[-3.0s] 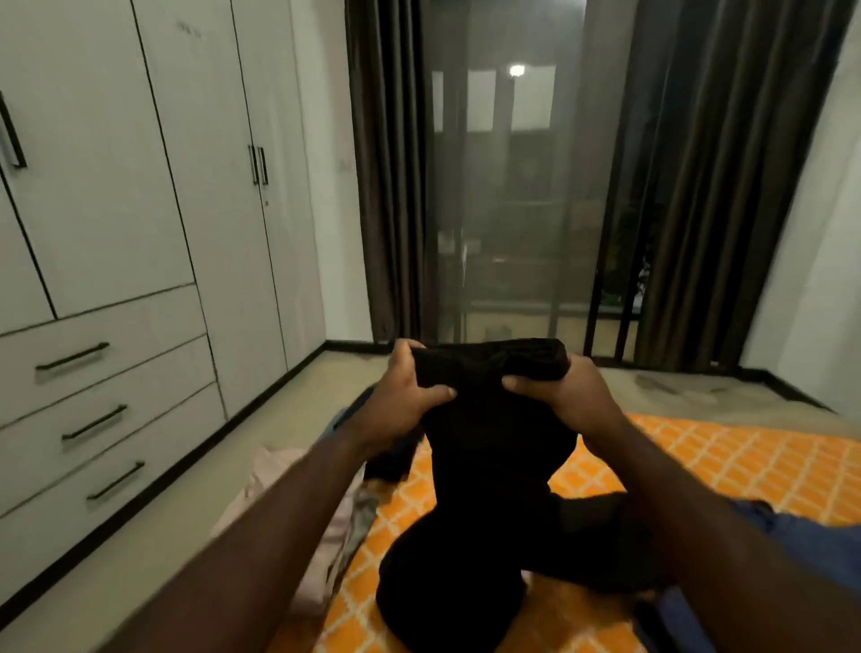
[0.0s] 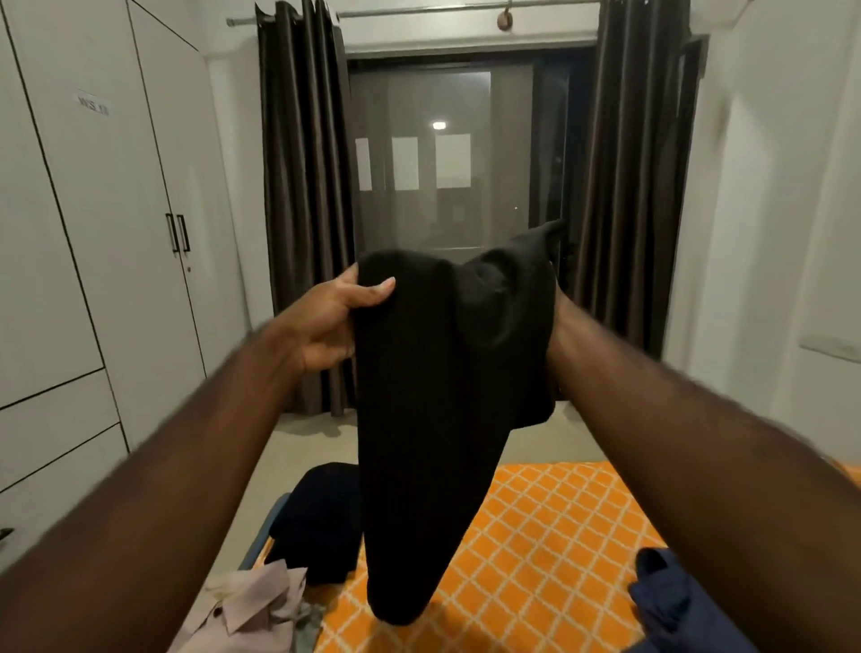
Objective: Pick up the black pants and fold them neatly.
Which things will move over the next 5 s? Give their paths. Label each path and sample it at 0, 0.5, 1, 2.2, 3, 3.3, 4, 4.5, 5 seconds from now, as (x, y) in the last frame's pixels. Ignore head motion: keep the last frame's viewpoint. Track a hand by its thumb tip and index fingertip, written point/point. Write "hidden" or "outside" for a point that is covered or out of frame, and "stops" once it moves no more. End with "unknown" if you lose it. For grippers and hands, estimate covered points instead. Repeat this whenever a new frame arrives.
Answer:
black pants: (433, 404) (426, 478) (437, 459) (441, 475) (449, 488) (452, 437) (445, 596) (449, 609) (450, 615)
left hand: (392, 293)/(399, 269) (379, 313)/(378, 309) (377, 332)/(362, 288) (404, 339)/(393, 324) (397, 344)/(388, 330) (406, 335)/(398, 329) outside outside outside

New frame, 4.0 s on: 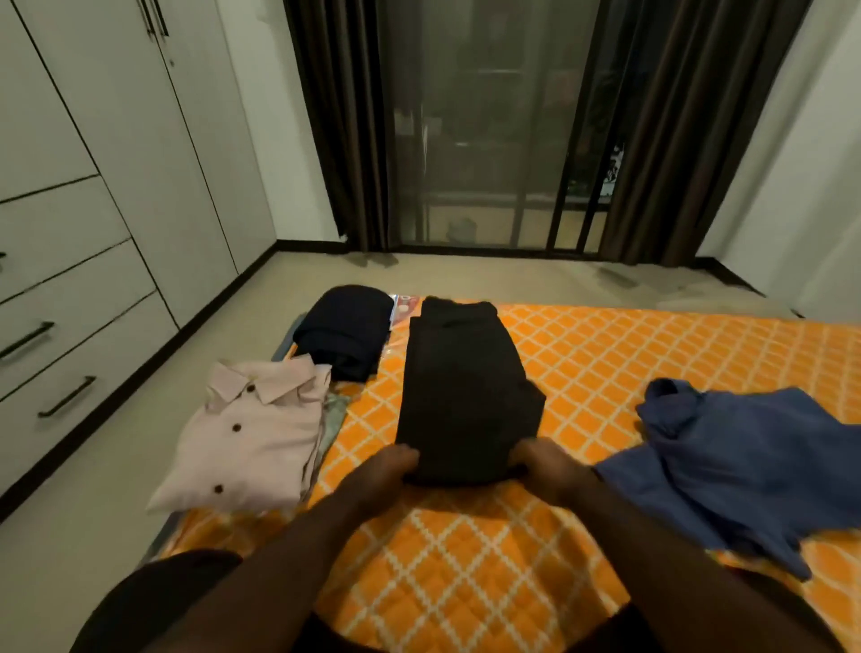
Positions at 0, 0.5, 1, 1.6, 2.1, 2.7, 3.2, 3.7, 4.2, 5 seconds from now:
black pants: (465, 393) (468, 405) (468, 410) (465, 400) (463, 410) (462, 410) (462, 406) (462, 401) (457, 400) (452, 419)
left hand: (409, 468)/(414, 463) (404, 478)/(415, 445) (412, 462)/(413, 455) (406, 449)/(411, 437) (404, 451)/(394, 453) (390, 476)/(408, 438) (394, 473)/(407, 429) (398, 457)/(406, 430) (403, 403)/(399, 414) (395, 448)/(404, 430)
right hand: (517, 473)/(510, 479) (533, 495)/(510, 470) (542, 504)/(512, 454) (537, 464)/(531, 470) (527, 451)/(539, 454) (538, 480)/(508, 444) (531, 475)/(512, 436) (536, 468)/(516, 434) (530, 420)/(515, 414) (507, 446)/(513, 433)

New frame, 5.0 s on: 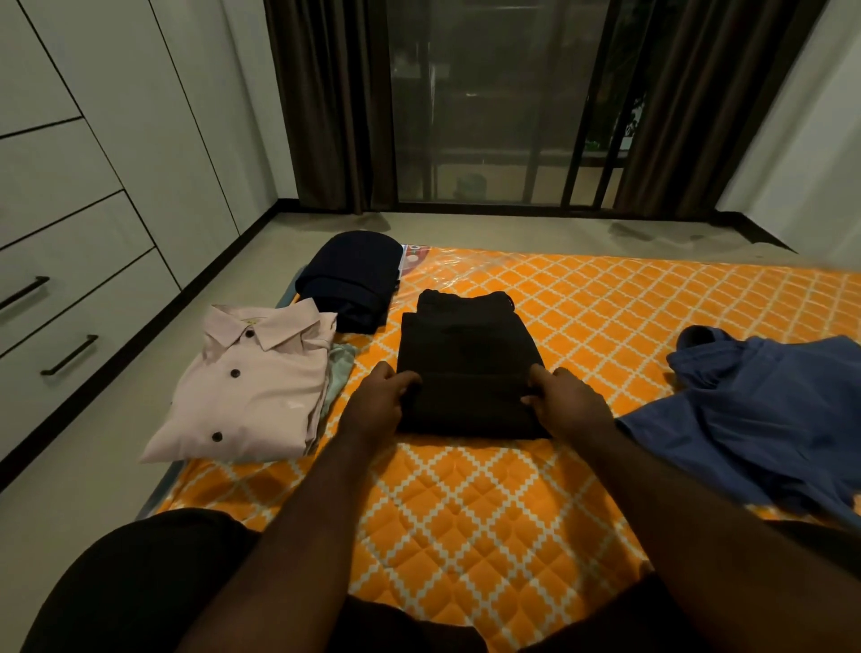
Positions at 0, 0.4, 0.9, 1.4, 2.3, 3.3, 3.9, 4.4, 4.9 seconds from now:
black pants: (468, 369) (471, 368) (471, 352) (479, 358) (468, 420) (464, 440) (445, 364) (393, 258) (343, 257)
left hand: (406, 399)/(416, 380) (395, 422)/(417, 366) (417, 382)/(418, 348) (399, 335)/(404, 337) (409, 360)/(404, 332) (404, 368)/(369, 367) (433, 369)/(446, 369) (381, 239)/(375, 254) (313, 249)/(307, 266)
right hand: (528, 397)/(534, 383) (559, 431)/(530, 379) (533, 396)/(535, 378) (548, 331)/(532, 334) (456, 372)/(452, 346) (457, 389)/(472, 415) (463, 344)/(461, 342) (405, 252)/(414, 239) (343, 242)/(368, 246)

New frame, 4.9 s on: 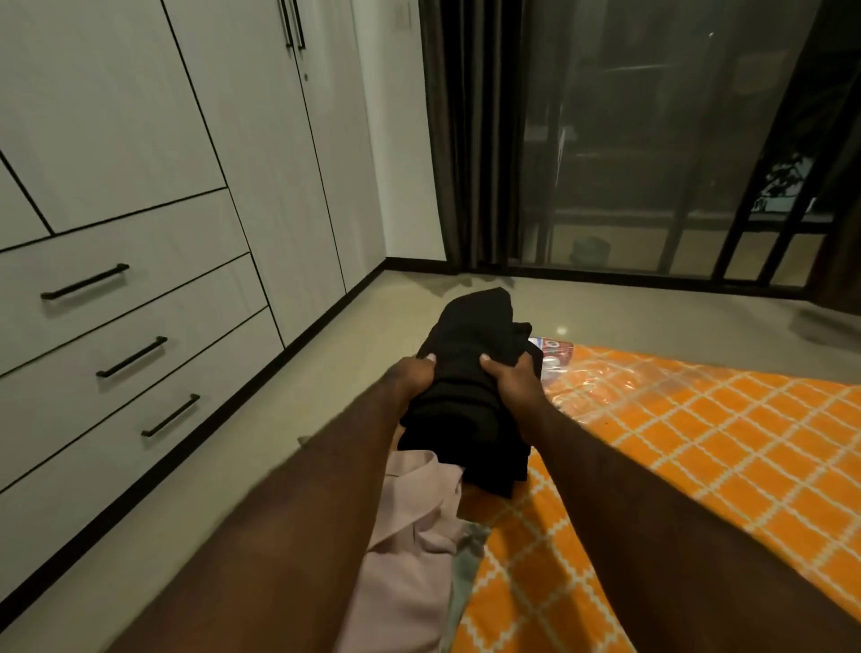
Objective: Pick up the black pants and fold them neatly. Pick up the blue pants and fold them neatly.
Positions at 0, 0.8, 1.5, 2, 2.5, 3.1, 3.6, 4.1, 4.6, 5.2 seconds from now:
left hand: (433, 352)/(421, 369) (483, 374)/(476, 338) (615, 433)/(606, 361) outside outside outside outside outside outside outside
right hand: (476, 351)/(503, 352) (481, 350)/(491, 333) (608, 377)/(604, 351) outside outside outside outside outside outside outside

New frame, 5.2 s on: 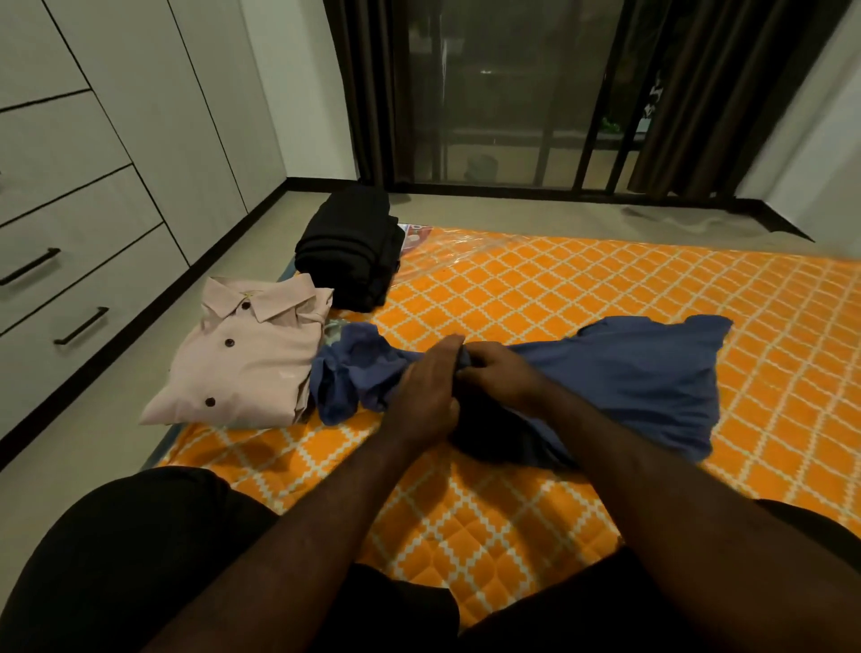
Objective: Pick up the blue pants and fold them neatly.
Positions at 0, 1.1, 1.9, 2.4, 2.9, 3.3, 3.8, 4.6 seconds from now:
blue pants: (565, 390) (526, 387) (490, 424) (492, 427) (496, 424) (513, 414) (511, 428) (509, 422)
left hand: (445, 395)/(456, 337) (438, 330)/(438, 344) (454, 382)/(452, 391) (441, 336)/(438, 372) (489, 378)/(495, 363) (532, 450)/(508, 460) (488, 398)/(476, 401) (466, 387)/(442, 367)
right hand: (457, 375)/(454, 374) (422, 415)/(416, 399) (473, 332)/(492, 367) (468, 374)/(473, 375) (521, 322)/(523, 334) (557, 360)/(560, 369) (518, 359)/(551, 366) (583, 319)/(587, 321)

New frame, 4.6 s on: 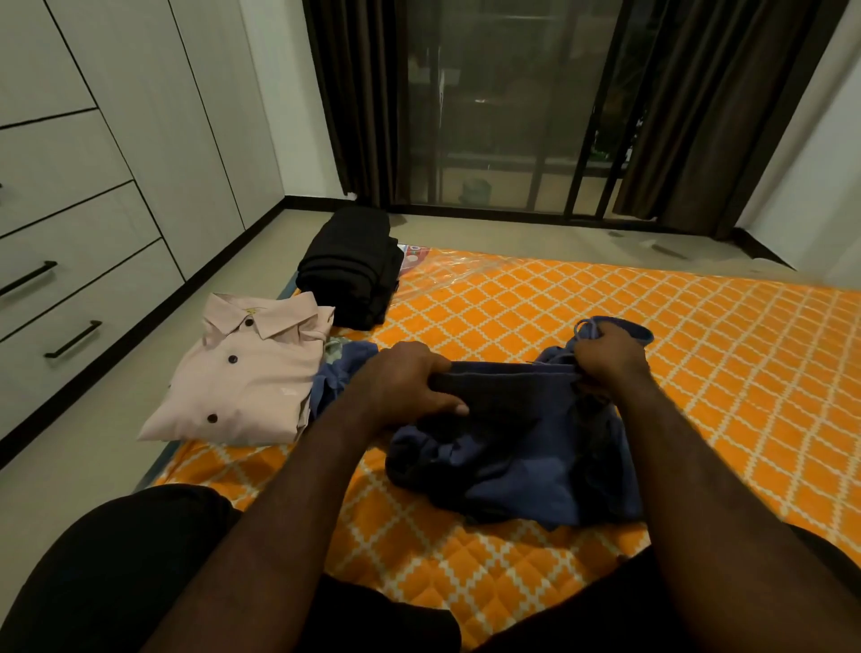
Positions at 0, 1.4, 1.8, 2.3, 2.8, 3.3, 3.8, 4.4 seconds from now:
blue pants: (511, 442) (496, 440) (498, 441) (497, 431) (504, 431) (507, 431) (498, 424) (486, 413)
left hand: (468, 406)/(444, 386) (422, 367)/(420, 355) (426, 399)/(426, 387) (427, 358)/(434, 345) (439, 360)/(434, 358) (449, 375)/(453, 366) (428, 344)/(424, 336) (419, 333)/(408, 320)
right hand: (579, 341)/(583, 343) (537, 380)/(521, 380) (543, 370)/(526, 365) (565, 356)/(545, 351) (560, 361)/(535, 341) (571, 350)/(553, 338) (547, 349)/(532, 337) (535, 347)/(528, 326)

